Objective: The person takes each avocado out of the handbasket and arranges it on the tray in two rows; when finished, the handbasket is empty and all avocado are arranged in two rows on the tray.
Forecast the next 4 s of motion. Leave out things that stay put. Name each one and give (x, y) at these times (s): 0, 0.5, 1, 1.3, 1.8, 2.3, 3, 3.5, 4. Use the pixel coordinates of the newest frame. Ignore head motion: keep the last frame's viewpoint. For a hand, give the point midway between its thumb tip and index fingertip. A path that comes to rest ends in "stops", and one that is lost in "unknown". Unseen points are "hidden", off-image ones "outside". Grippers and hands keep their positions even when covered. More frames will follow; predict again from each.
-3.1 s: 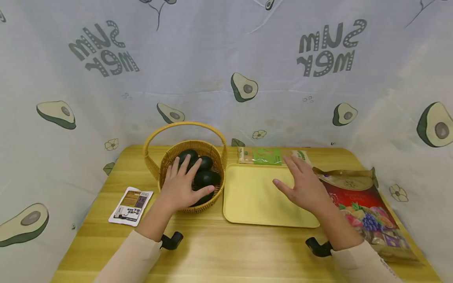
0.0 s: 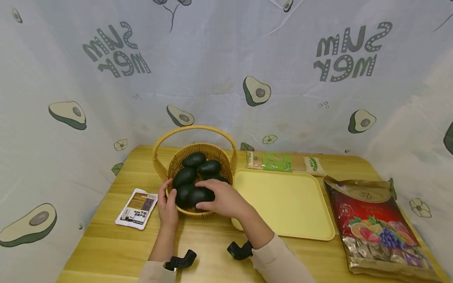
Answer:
dark green avocado: (202, 195) (214, 184) (239, 179) (250, 174) (253, 171) (247, 174) (242, 175) stops
right hand: (203, 198) (219, 187) (247, 174) (260, 165) (262, 165) (254, 173) (252, 176) (253, 175) (256, 170)

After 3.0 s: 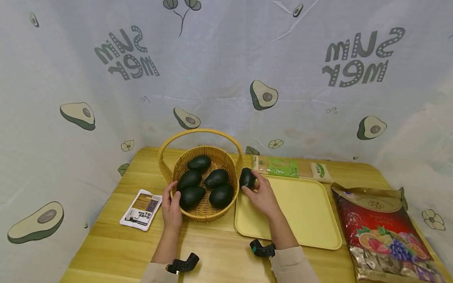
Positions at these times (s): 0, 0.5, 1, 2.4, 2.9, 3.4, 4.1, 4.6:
dark green avocado: (192, 197) (192, 197) (192, 197) (191, 198) (190, 198) (192, 190) (221, 186) (250, 179)
right hand: (257, 180) (258, 180) (261, 174) (196, 199) (196, 197) (201, 192) (229, 189) (260, 181)

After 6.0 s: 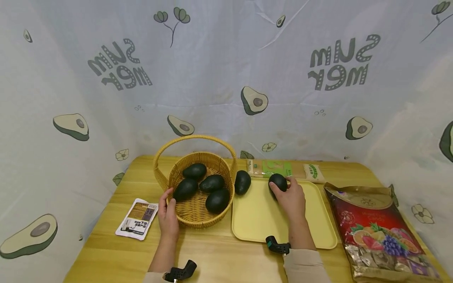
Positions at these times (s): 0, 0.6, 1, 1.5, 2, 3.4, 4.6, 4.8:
dark green avocado: (217, 200) (217, 200) (217, 200) (217, 200) (217, 200) (217, 200) (208, 206) (205, 206)
right hand: (289, 181) (287, 182) (288, 181) (288, 181) (287, 181) (230, 187) (209, 207) (206, 208)

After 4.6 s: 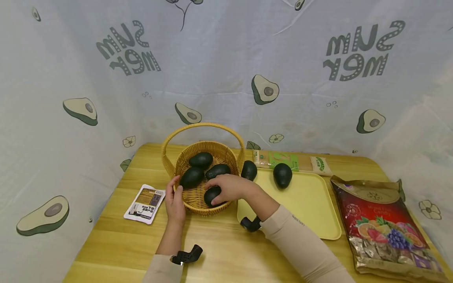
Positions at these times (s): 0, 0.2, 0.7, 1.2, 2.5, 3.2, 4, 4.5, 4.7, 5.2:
dark green avocado: (214, 196) (212, 196) (208, 195) (214, 185) (270, 170) (309, 168) (320, 178) stops
right hand: (216, 197) (213, 198) (211, 196) (218, 184) (278, 166) (318, 162) (329, 176) stops

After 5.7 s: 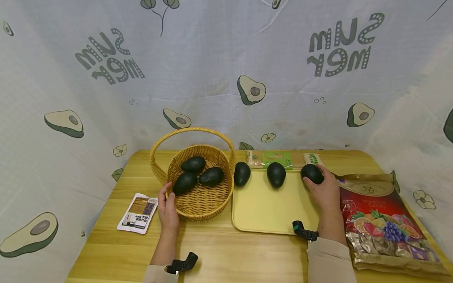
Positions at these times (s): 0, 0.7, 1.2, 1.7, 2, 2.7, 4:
dark green avocado: (184, 183) (184, 183) (184, 183) (184, 183) (184, 183) (181, 185) (189, 173)
right hand: (322, 172) (320, 158) (267, 168) (223, 186) (202, 184) (187, 185) (195, 173)

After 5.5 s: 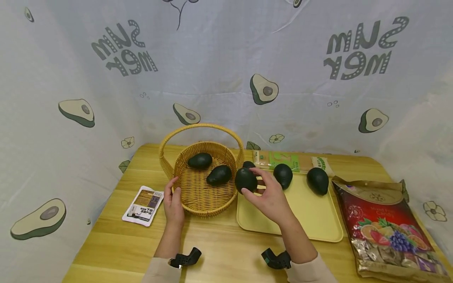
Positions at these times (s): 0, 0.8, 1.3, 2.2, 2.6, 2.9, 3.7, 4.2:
dark green avocado: (246, 181) (249, 192) (248, 201) (246, 204) stops
right hand: (254, 181) (258, 190) (257, 197) (253, 196) (255, 201) (255, 203) (259, 194) (251, 194)

